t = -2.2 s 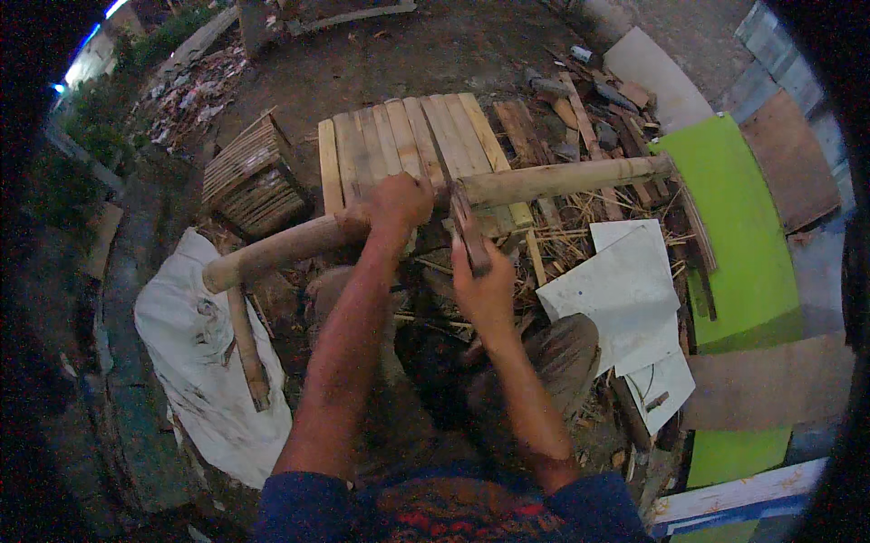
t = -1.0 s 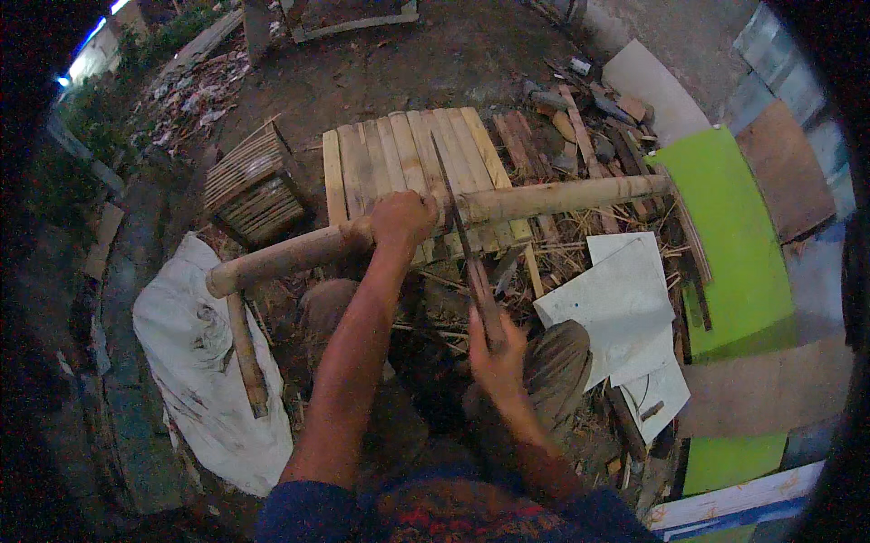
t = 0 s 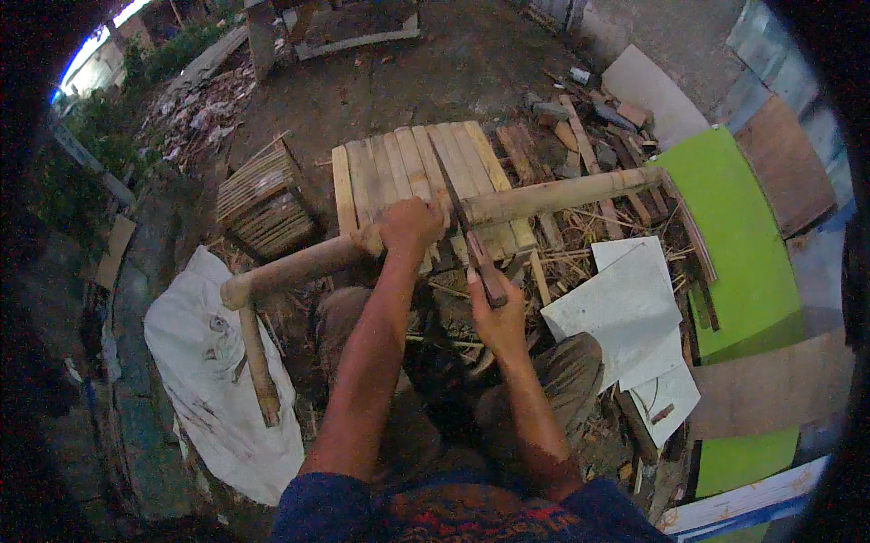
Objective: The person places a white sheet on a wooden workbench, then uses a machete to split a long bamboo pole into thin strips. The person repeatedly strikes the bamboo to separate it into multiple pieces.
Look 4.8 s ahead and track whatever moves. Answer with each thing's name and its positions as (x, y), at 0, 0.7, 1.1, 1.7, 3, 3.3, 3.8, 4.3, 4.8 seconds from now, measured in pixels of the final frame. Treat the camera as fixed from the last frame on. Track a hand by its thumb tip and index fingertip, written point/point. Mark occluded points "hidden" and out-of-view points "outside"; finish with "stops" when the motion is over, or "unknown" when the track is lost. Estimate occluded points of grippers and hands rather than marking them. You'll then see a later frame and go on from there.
hand saw with wooden handle: (464, 224) (467, 227) (493, 306) (490, 291) (459, 222) (491, 294) (492, 299) (496, 324) (497, 319)
right hand: (473, 274)/(475, 277) (479, 296)/(481, 306) (505, 389)/(505, 379) (500, 374)/(506, 351) (469, 292)/(473, 301) (505, 374)/(508, 378) (504, 379)/(503, 376) (503, 407)/(507, 398) (509, 403)/(506, 394)

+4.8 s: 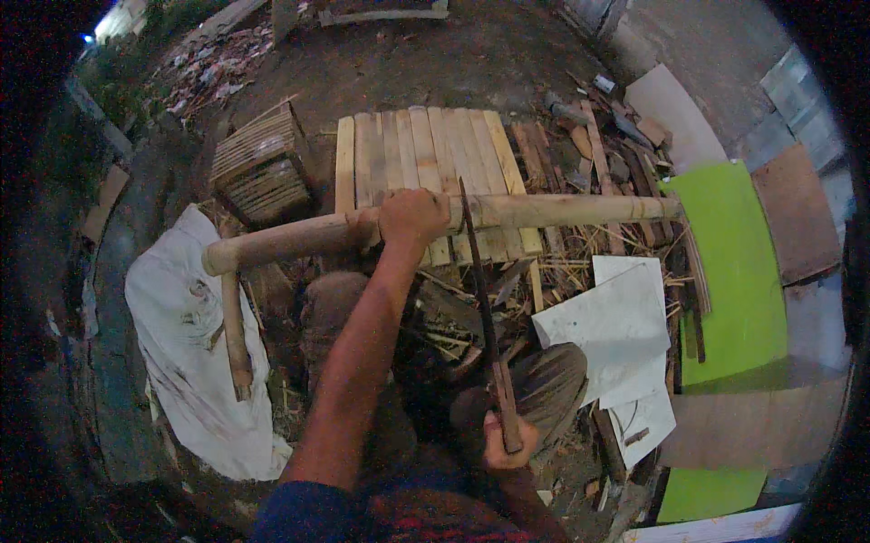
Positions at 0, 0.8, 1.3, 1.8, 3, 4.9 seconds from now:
hand saw with wooden handle: (488, 323) (471, 198) (472, 206) (468, 210) (511, 333) (474, 289)
left hand: (442, 197)/(420, 207) (441, 191)/(422, 201) (441, 190)/(423, 203) (438, 193)/(421, 201) (436, 190)/(420, 189) (444, 207)/(425, 212)
right hand: (490, 413)/(488, 403) (465, 252)/(470, 265) (467, 286)/(469, 294) (463, 279)/(466, 288) (490, 446)/(488, 444) (473, 368)/(479, 382)

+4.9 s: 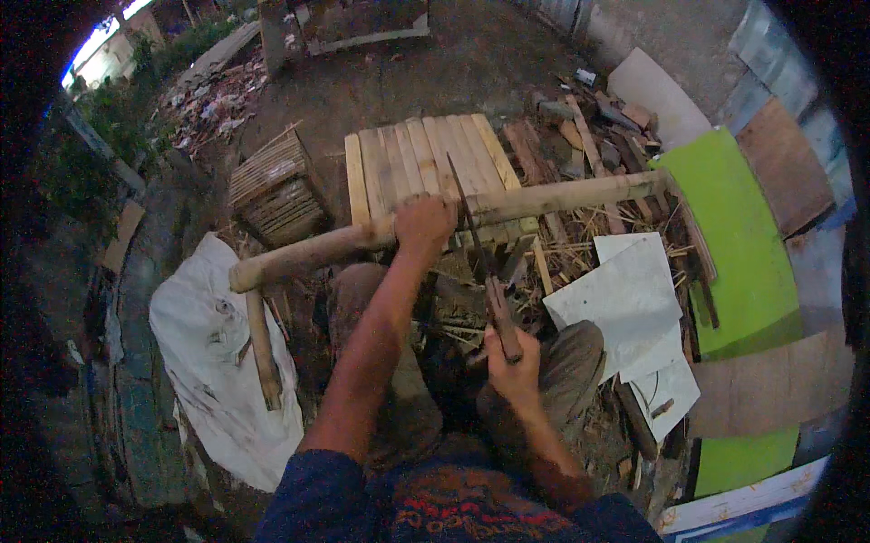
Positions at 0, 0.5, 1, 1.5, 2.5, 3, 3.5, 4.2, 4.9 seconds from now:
hand saw with wooden handle: (483, 261) (491, 250) (480, 223) (486, 241) (488, 251) (491, 257) (498, 300) (532, 339) (541, 313)
left hand: (451, 199)/(435, 206) (454, 195)/(437, 207) (452, 195)/(436, 205) (447, 195)/(433, 207) (451, 191)/(435, 205) (449, 189)/(433, 201) (453, 189)/(434, 201) (440, 174)/(424, 184) (468, 232)/(448, 193)
right hand: (489, 331)/(496, 345) (496, 315)/(499, 328) (487, 285)/(492, 298) (496, 303)/(497, 308) (498, 319)/(499, 328) (500, 336)/(502, 344) (501, 367)/(499, 361) (534, 423)/(540, 430) (535, 401)/(534, 409)

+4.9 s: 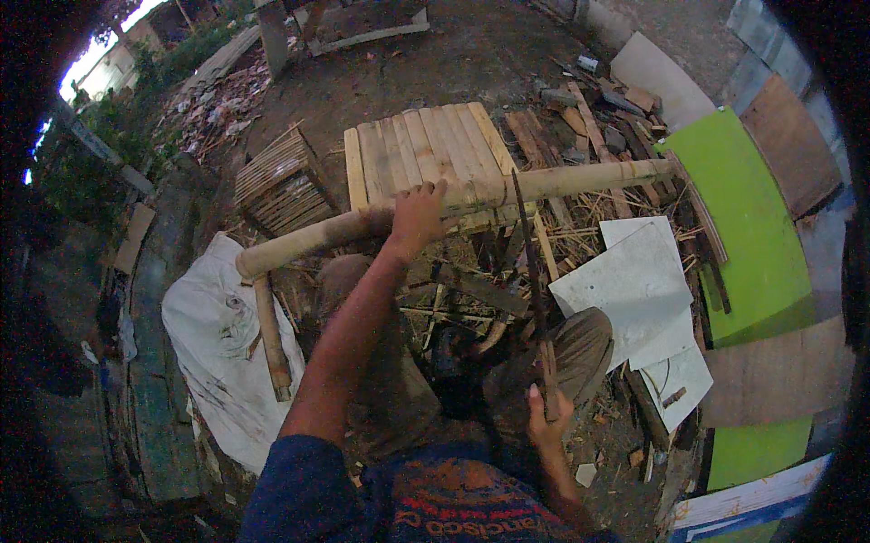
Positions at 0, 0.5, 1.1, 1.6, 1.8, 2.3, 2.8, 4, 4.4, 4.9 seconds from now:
hand saw with wooden handle: (537, 299) (495, 283) (482, 242) (503, 295) (460, 185) (469, 223) (480, 241) (467, 181) (482, 252) (491, 273)
left hand: (461, 222)/(440, 185) (452, 220)/(434, 188) (453, 205)/(436, 185) (449, 187)/(434, 201) (441, 185)/(429, 197) (439, 188)/(426, 200) (438, 187)/(424, 199) (449, 189)/(433, 196) (440, 187)/(428, 200) (443, 182)/(430, 196)
right hand: (533, 389)/(533, 397) (502, 368)/(504, 374) (491, 319)/(497, 338) (514, 384)/(515, 382) (470, 235)/(475, 249) (476, 284)/(481, 297) (492, 315)/(497, 316) (469, 231)/(477, 247) (491, 327)/(497, 336) (499, 352)/(504, 353)

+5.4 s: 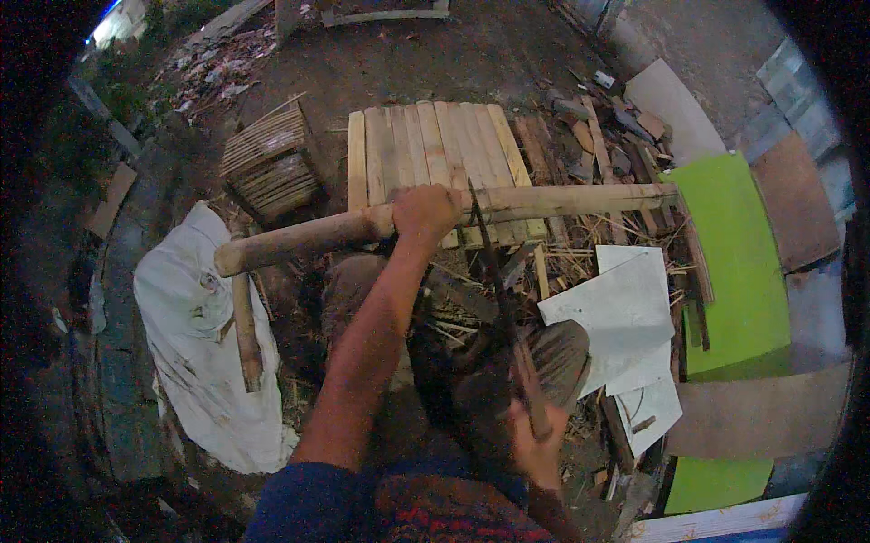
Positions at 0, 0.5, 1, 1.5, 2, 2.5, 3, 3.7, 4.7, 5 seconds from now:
hand saw with wooden handle: (506, 307) (497, 303) (495, 296) (489, 294) (475, 245) (465, 208) (524, 278) (501, 327) (488, 272) (486, 223)
right hand: (511, 391)/(511, 400) (505, 393)/(501, 387) (500, 383)/(499, 389) (493, 392)/(493, 402) (471, 322)/(473, 329) (468, 281)/(470, 291) (507, 350)/(505, 355) (504, 413)/(504, 424) (492, 360)/(494, 362) (493, 293)/(493, 309)

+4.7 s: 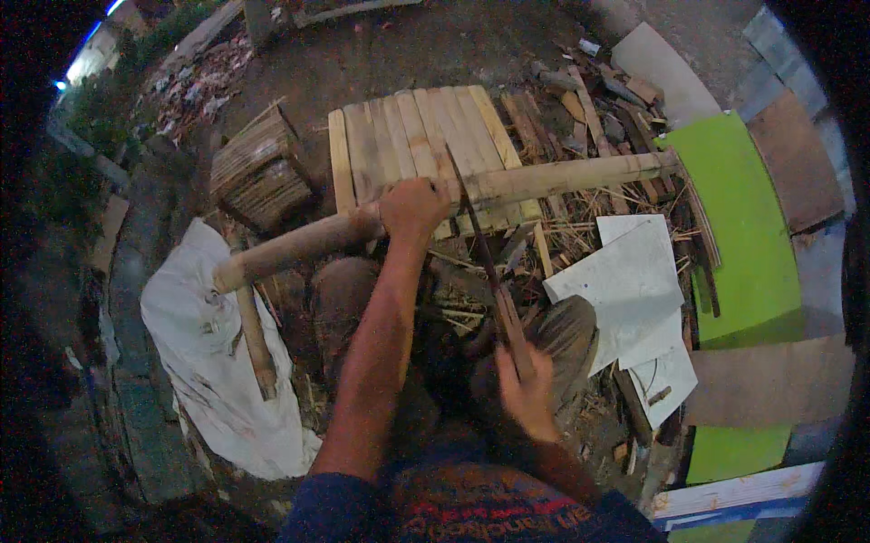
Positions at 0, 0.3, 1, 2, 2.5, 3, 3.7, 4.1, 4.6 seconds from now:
long bamboo pole: (444, 198) (446, 201) (450, 197) (462, 229) (449, 204) (445, 205) (448, 206) (456, 211) (459, 203)
hand saw with wooden handle: (487, 261) (480, 210) (478, 216) (514, 236) (474, 204) (474, 205) (486, 250) (506, 307) (505, 310)
left hand: (440, 183)/(425, 194) (446, 186)/(428, 192) (442, 180)/(428, 192) (484, 212)/(471, 206) (440, 185)/(428, 199) (446, 188)/(428, 201) (441, 196)/(423, 204) (457, 197)/(440, 208) (458, 190)/(442, 198)
right hand: (498, 351)/(501, 352) (493, 283)/(495, 299) (481, 287)/(485, 295) (501, 310)/(501, 327) (480, 268)/(482, 280) (477, 265)/(478, 285) (499, 322)/(497, 327) (519, 389)/(518, 385) (511, 393)/(511, 388)

